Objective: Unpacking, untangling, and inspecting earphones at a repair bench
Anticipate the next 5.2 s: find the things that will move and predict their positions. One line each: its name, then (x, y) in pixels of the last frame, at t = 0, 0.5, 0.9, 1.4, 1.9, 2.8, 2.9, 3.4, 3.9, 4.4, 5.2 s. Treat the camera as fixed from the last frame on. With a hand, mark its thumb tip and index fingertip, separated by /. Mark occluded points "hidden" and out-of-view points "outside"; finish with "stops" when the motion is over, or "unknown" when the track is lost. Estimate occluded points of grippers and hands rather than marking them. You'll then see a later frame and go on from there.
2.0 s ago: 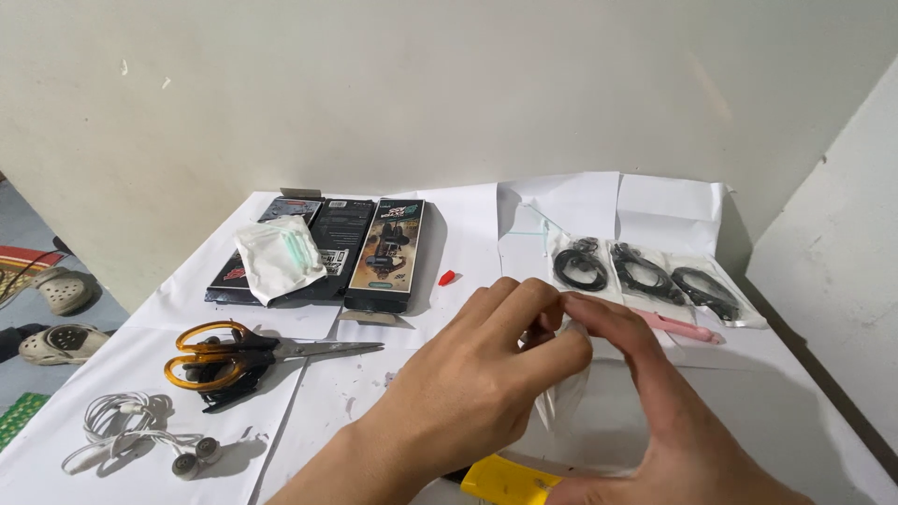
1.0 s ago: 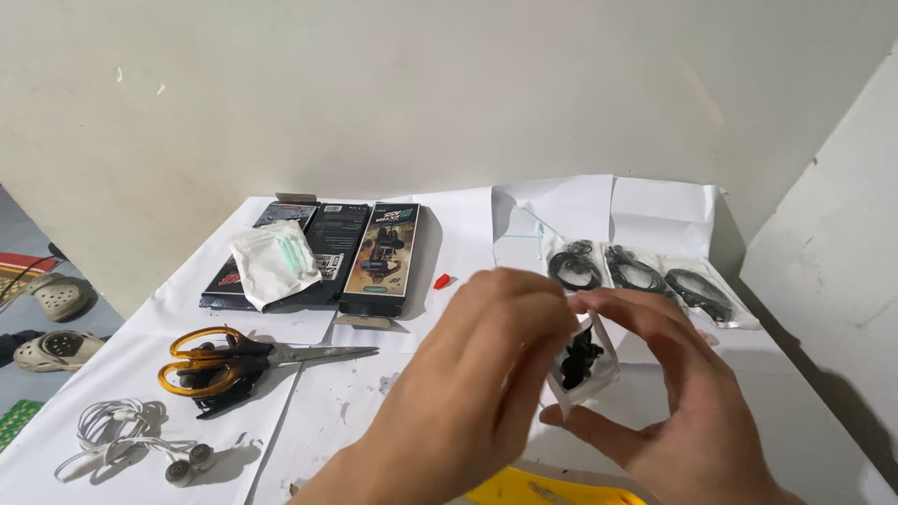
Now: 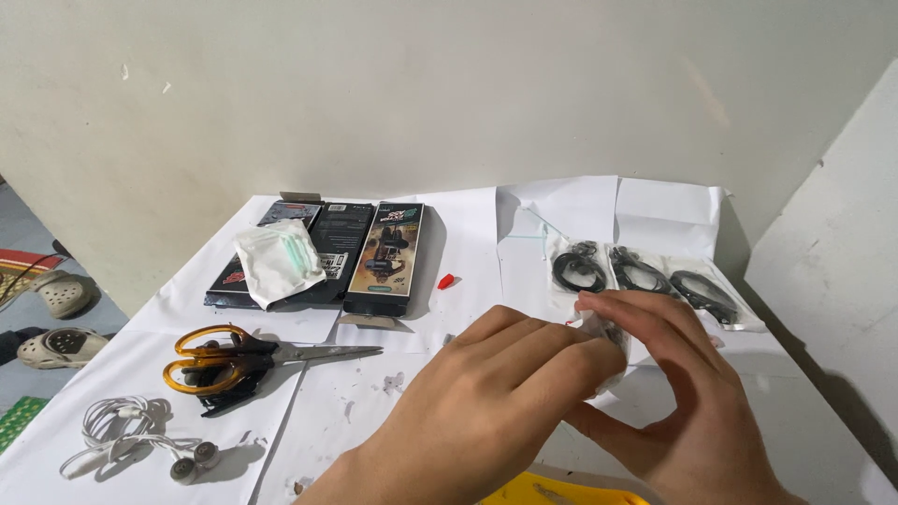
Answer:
clear pouch of black earphones: (600, 348) (597, 361) (603, 351) (592, 358) (582, 365) (581, 401) (579, 401) (576, 398) (573, 390) (572, 384) (576, 391)
left hand: (566, 360)/(603, 367) (562, 375)/(594, 365) (596, 393)/(576, 378) (558, 339)/(556, 338) (540, 331)/(555, 321) (560, 352)/(599, 309) (557, 348)/(601, 304) (564, 355)/(591, 298) (569, 356)/(576, 282) (522, 334)/(577, 287) (550, 344)/(559, 335)
right hand: (563, 392)/(590, 302) (562, 394)/(581, 304) (564, 386)/(606, 284) (604, 354)/(608, 333) (609, 357)/(617, 340) (599, 384)/(621, 383) (600, 384)/(620, 386) (591, 385)/(610, 367) (614, 368)/(622, 370) (631, 356)/(618, 354) (585, 383)/(610, 377)

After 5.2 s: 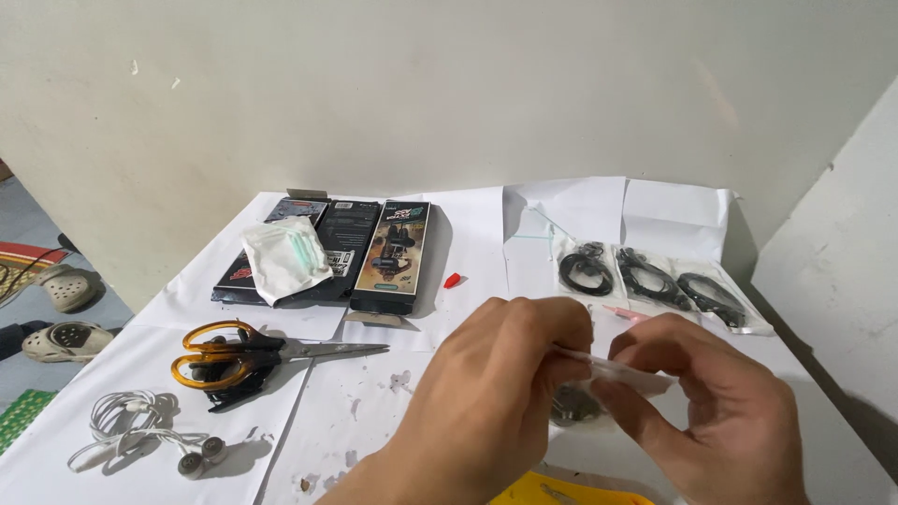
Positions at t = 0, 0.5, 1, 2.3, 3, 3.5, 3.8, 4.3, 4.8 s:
clear pouch of black earphones: (586, 393) (596, 388) (603, 390) (591, 403) (534, 311) (540, 318) (578, 319) (569, 319) (498, 291)
left hand: (562, 345)/(572, 335) (565, 348)/(551, 281) (582, 360)/(566, 285) (568, 361)/(601, 312) (500, 284)/(454, 252) (525, 334)/(476, 269) (558, 346)/(502, 274) (551, 358)/(523, 299) (478, 316)/(470, 302)
right hand: (595, 384)/(620, 379) (624, 366)/(626, 354) (629, 369)/(629, 350) (640, 382)/(633, 374) (585, 364)/(584, 374) (569, 379)/(557, 367) (575, 369)/(567, 378) (569, 371)/(559, 376) (665, 305)/(647, 312)

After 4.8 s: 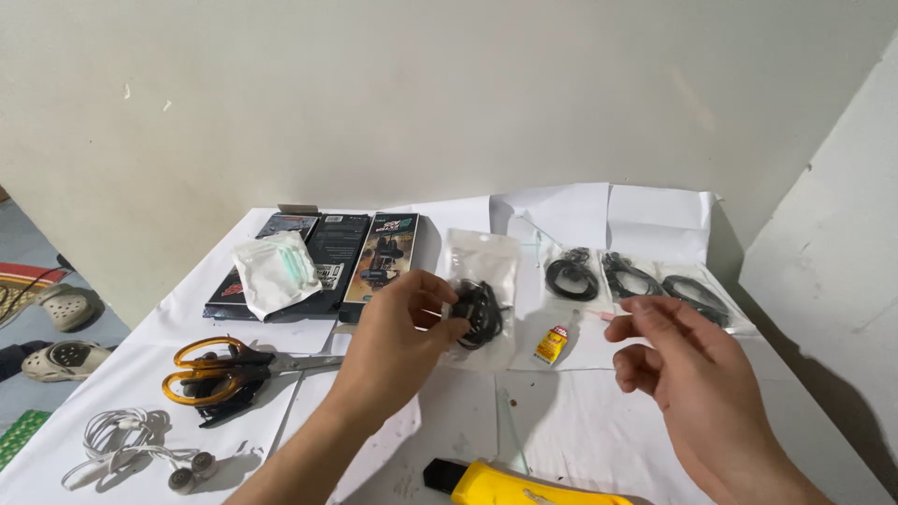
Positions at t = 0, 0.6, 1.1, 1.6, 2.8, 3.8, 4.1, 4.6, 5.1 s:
clear pouch of black earphones: (477, 299) (507, 293) (516, 283) (509, 287) stops
pair of mint-green cleaning swabs: (530, 229) (530, 229) (530, 229) hidden hidden (548, 210) (513, 267) (427, 321) (419, 321)
left hand: (460, 324)/(452, 310) (496, 288)/(478, 284) (509, 301)/(503, 274) (507, 235)/(549, 239) (506, 227)/(522, 229) (520, 223)/(561, 219) (492, 267)/(516, 274) (404, 327)/(428, 318) (400, 331)/(414, 321)
right hand: (643, 307)/(626, 314) (664, 293)/(636, 310) (653, 297)/(626, 312) (644, 300)/(620, 319) (627, 306)/(603, 321) (618, 307)/(602, 320) (618, 316)/(607, 323) (608, 321)/(599, 331) (600, 330)/(596, 343)

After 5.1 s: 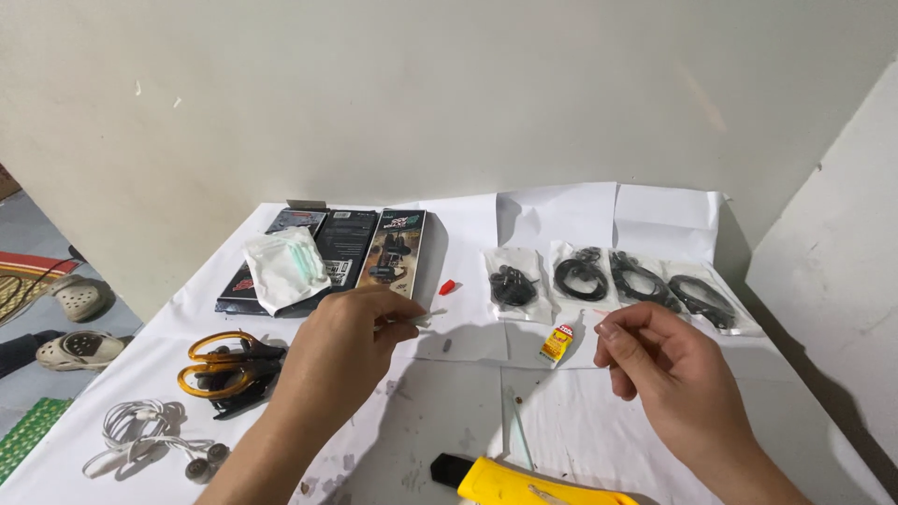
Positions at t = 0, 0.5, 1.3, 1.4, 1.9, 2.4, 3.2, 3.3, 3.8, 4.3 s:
single mint-green cleaning swab: (521, 429) (521, 429) (521, 429) (521, 429) (521, 429) (521, 429) (558, 418) (557, 418) (471, 323) (439, 313)
left hand: (410, 328)/(423, 318) (419, 324)/(425, 311) (429, 332)/(440, 320) (425, 328)/(433, 324) (428, 319)/(431, 308) (450, 341)/(486, 335) (526, 410)/(561, 414) (519, 399)/(567, 401) (457, 324)/(479, 313) (403, 314)/(420, 303)
right hand: (607, 329)/(603, 342) (597, 339)/(593, 355) (605, 339)/(601, 354) (589, 348)/(591, 361) (580, 360)/(580, 372) (573, 370)/(573, 380) (573, 370)/(570, 379) (575, 369)/(568, 379) (572, 373)/(569, 379) (574, 376)/(569, 385)

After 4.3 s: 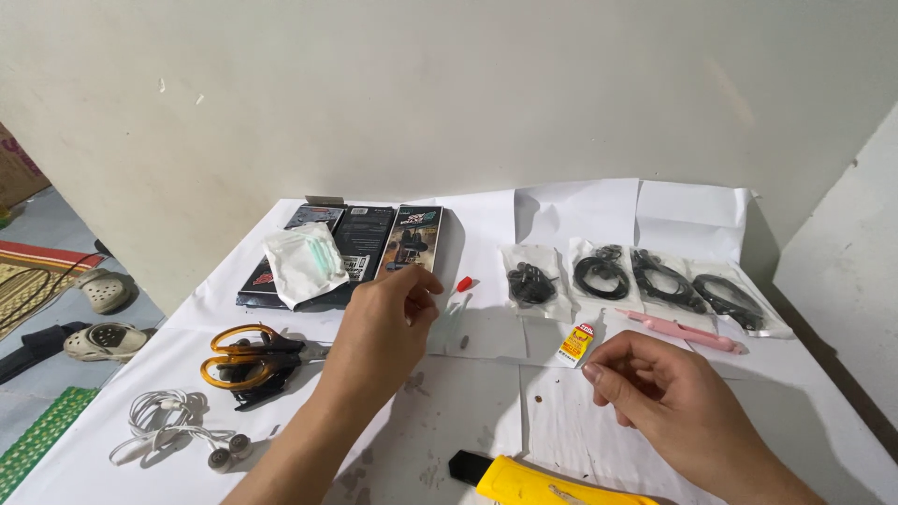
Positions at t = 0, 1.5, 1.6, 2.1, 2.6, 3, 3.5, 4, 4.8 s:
yellow utility knife: (553, 488) (580, 391) (582, 360) (631, 362) (616, 338) (561, 394) (546, 478) (550, 481) (553, 483)
left hand: (422, 310)/(439, 299) (444, 308)/(456, 300) (453, 311)/(468, 302) (481, 330)/(493, 327) (478, 325)/(491, 317) (478, 310)/(490, 314) (490, 328)/(494, 327) (489, 330)/(493, 332) (490, 332)/(494, 335)
right hand: (595, 375)/(589, 385) (582, 419)/(564, 368) (596, 386)/(585, 350) (634, 351)/(600, 321) (631, 355)/(606, 300) (602, 430)/(550, 378) outside/(521, 461) outside/(524, 470) (586, 413)/(564, 396)

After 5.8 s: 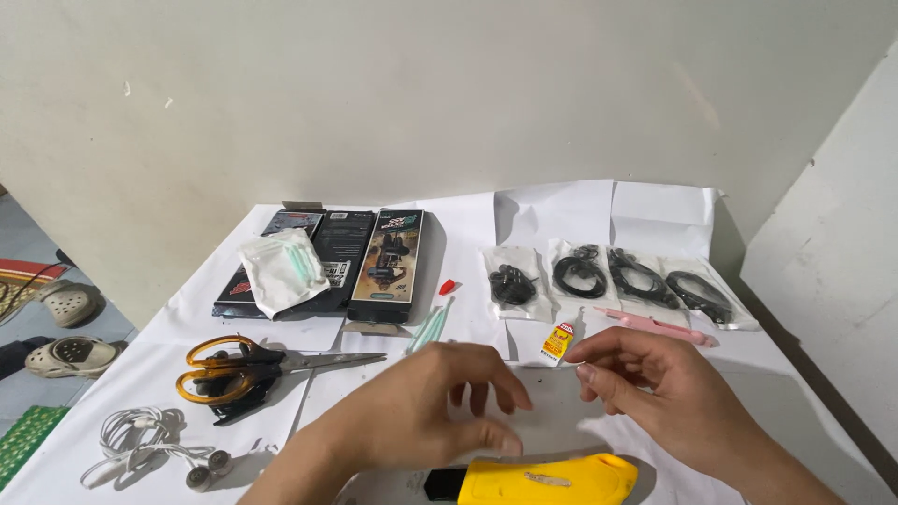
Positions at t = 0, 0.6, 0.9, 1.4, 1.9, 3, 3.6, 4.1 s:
left hand: (521, 450)/(525, 413) (499, 504)/(549, 470) outside/(548, 472) (463, 313)/(466, 314) (499, 369)/(501, 373) (501, 491)/(543, 470) (526, 489)/(537, 460) (476, 334)/(482, 339)

